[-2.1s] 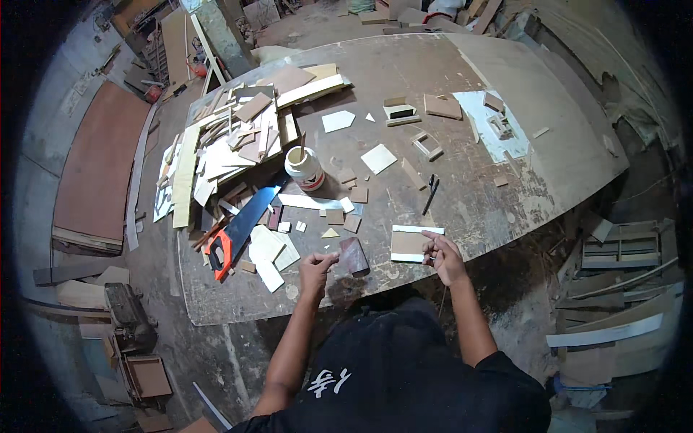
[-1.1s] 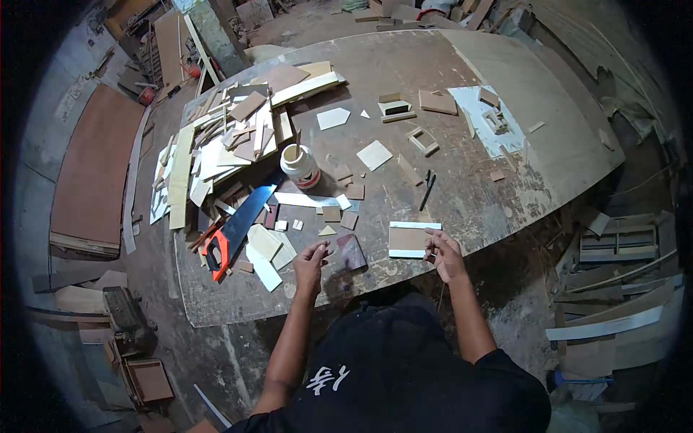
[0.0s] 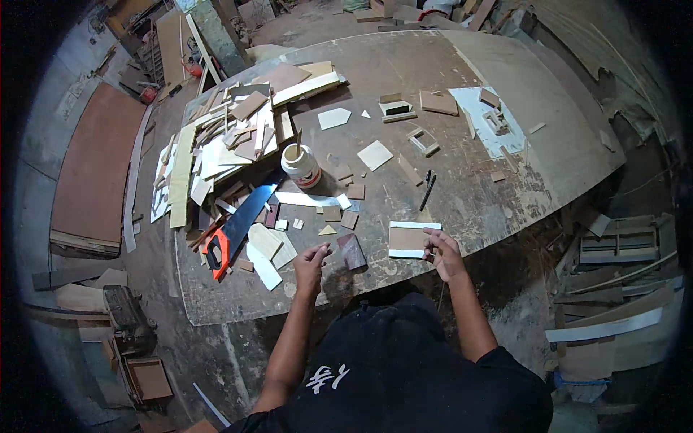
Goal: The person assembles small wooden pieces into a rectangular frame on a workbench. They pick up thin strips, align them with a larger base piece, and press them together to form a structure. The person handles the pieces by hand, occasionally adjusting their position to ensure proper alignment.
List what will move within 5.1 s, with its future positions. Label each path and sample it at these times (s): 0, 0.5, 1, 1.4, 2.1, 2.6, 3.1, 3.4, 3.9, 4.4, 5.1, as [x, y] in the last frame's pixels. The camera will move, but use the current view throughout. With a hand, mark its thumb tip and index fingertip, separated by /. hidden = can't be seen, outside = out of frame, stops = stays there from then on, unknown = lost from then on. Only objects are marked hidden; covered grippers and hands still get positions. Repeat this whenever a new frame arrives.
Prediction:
left hand: [324, 248]/[327, 246] [329, 251]/[325, 253] [325, 248]/[324, 242] [335, 247]/[333, 248] [374, 232]/[365, 244] [380, 238]/[372, 243] [380, 242]/[377, 246] [376, 242]/[373, 246] [365, 253]/[366, 253] [352, 252]/[351, 261] [342, 233]/[340, 237]
right hand: [434, 236]/[426, 231] [432, 236]/[424, 232] [430, 235]/[423, 230] [437, 234]/[430, 228] [444, 246]/[443, 241] [433, 238]/[431, 236] [438, 229]/[437, 224] [440, 223]/[438, 218] [439, 208]/[436, 203] [436, 209]/[432, 205] [427, 215]/[421, 211]

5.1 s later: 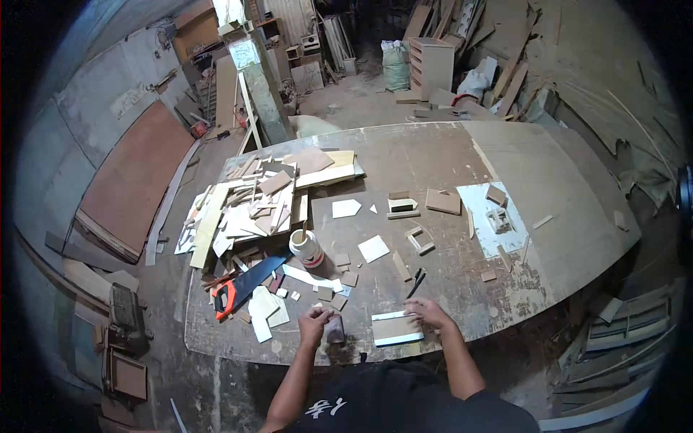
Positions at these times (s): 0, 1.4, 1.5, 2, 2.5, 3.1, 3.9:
thin white-faced wooden strip: [393, 315] [393, 315] [393, 315] [396, 314] [397, 314] [397, 315] [418, 299]
left hand: [330, 310]/[329, 313] [331, 299]/[335, 311] [338, 301]/[342, 312] [354, 312]/[352, 318] [344, 307]/[344, 297] [337, 304]/[338, 303] [343, 302]/[346, 312]
right hand: [409, 309]/[406, 303] [394, 323]/[389, 314] [401, 324]/[398, 316] [410, 321]/[410, 314] [418, 318]/[417, 305] [418, 320]/[418, 308] [432, 312]/[430, 313]

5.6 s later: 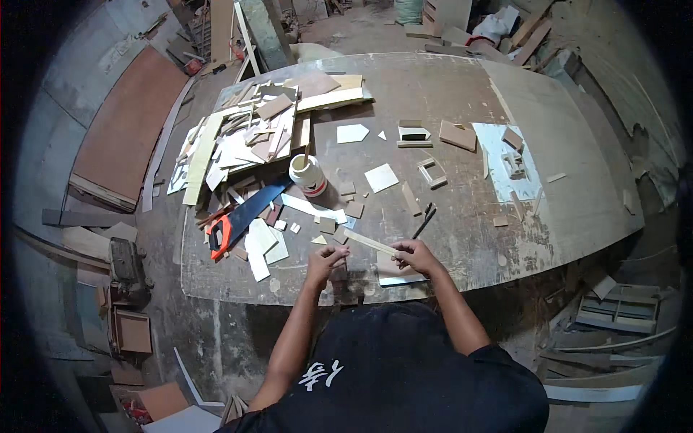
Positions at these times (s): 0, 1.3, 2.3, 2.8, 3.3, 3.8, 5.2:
thin white-faced wooden strip: [372, 244] [405, 255] [399, 253] [401, 252] [400, 252] [398, 252] [283, 245]
left hand: [343, 250]/[343, 251] [378, 263]/[377, 255] [377, 258]/[374, 251] [376, 259]/[373, 253] [378, 260]/[374, 253] [372, 260]/[370, 248] [276, 244]/[287, 240]
right hand: [395, 254]/[389, 250] [424, 257]/[426, 248] [424, 253]/[426, 248] [424, 251]/[425, 246] [424, 252]/[424, 247] [420, 256]/[420, 247] [328, 191]/[332, 183]

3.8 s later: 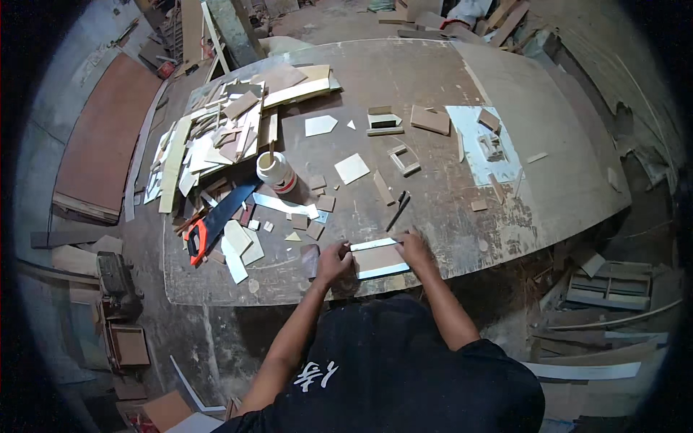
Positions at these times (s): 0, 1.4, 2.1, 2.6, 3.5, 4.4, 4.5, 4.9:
thin white-faced wooden strip: [375, 244] [257, 246] [256, 240] [261, 233] [268, 194] stops
long wooden glue applicator stick: [271, 153] [271, 153] [267, 152] [284, 140] [306, 141] [304, 147] stops
left hand: [349, 254]/[346, 242] [250, 245]/[261, 241] [248, 238]/[260, 236] [253, 230]/[263, 228] [261, 189]/[272, 190] stops
right hand: [397, 246]/[397, 237] [298, 188]/[302, 179] [271, 150]/[275, 145] [301, 128]/[305, 127] [339, 128]/[339, 129] [334, 134]/[334, 134] stops

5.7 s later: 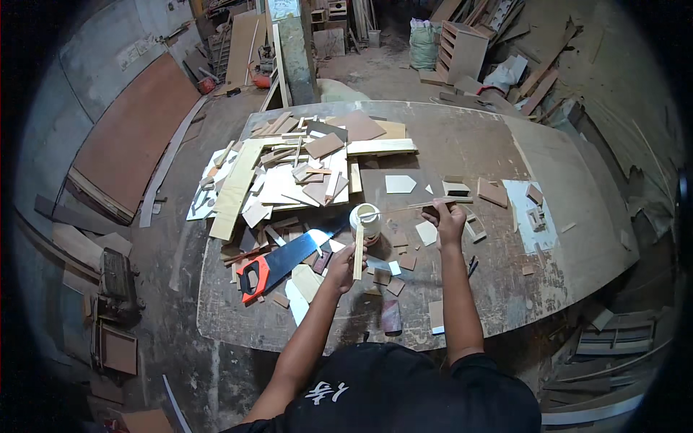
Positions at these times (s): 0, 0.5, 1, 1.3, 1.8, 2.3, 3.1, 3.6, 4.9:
long wooden glue applicator stick: [409, 207] [411, 206] [409, 209] [411, 206] [412, 206] [416, 202] [410, 249] [414, 260] [417, 261]
right hand: [437, 200]/[434, 201] [440, 200]/[437, 200] [436, 202]/[434, 204] [439, 200]/[437, 201] [439, 200]/[437, 201] [446, 199]/[443, 198] [446, 235]/[440, 233] [449, 244]/[443, 242] [454, 242]/[448, 242]

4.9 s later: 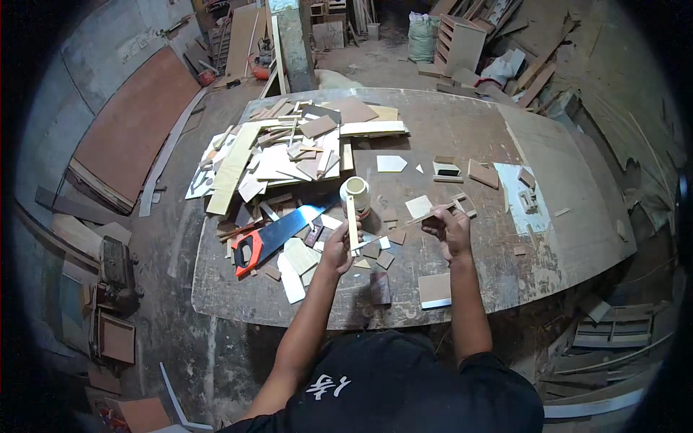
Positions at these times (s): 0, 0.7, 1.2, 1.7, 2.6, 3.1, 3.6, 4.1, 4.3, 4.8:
thin white-faced wooden strip: [352, 225] [351, 223] [353, 224] [354, 226] [349, 226] [334, 234] [350, 241] [419, 262] [447, 265] [449, 260]
long wooden glue applicator stick: [403, 227] [404, 224] [407, 220] [407, 220] [403, 218] [394, 183] [364, 178] stops
left hand: [346, 221]/[356, 219] [344, 219]/[355, 218] [347, 220]/[358, 219] [346, 220]/[357, 219] [341, 221]/[353, 223] [326, 230]/[336, 228] [339, 237]/[349, 234] [412, 257]/[418, 256] [442, 263]/[446, 261] [433, 271]/[436, 262]
right hand: [439, 210]/[434, 211] [439, 209]/[434, 209] [442, 206]/[438, 205] [442, 205]/[438, 204] [443, 205]/[438, 205] [419, 182]/[418, 182] [378, 186]/[386, 172] [436, 268]/[422, 272] [459, 275]/[444, 276] [460, 274]/[454, 273]

